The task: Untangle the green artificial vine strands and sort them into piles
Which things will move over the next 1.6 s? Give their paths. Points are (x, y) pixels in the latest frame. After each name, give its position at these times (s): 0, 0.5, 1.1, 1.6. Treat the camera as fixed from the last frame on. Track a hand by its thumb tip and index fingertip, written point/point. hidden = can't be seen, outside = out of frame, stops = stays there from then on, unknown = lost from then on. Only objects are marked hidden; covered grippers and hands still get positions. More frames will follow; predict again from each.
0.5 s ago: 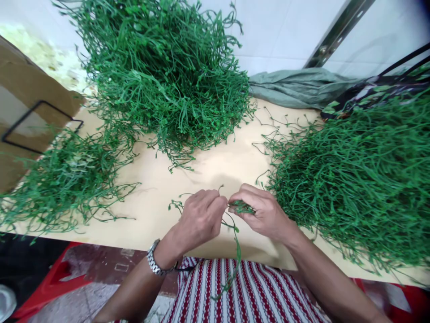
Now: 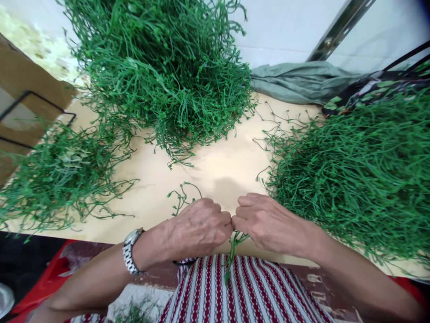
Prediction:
green artificial vine sprig: (234, 237) (231, 212) (233, 210) (235, 217)
left hand: (220, 228)/(217, 236) (216, 199)/(219, 203) (221, 206)/(226, 200) (221, 210)/(221, 217)
right hand: (249, 218)/(245, 230) (238, 199)/(224, 190) (224, 205)/(222, 202) (238, 209)/(231, 215)

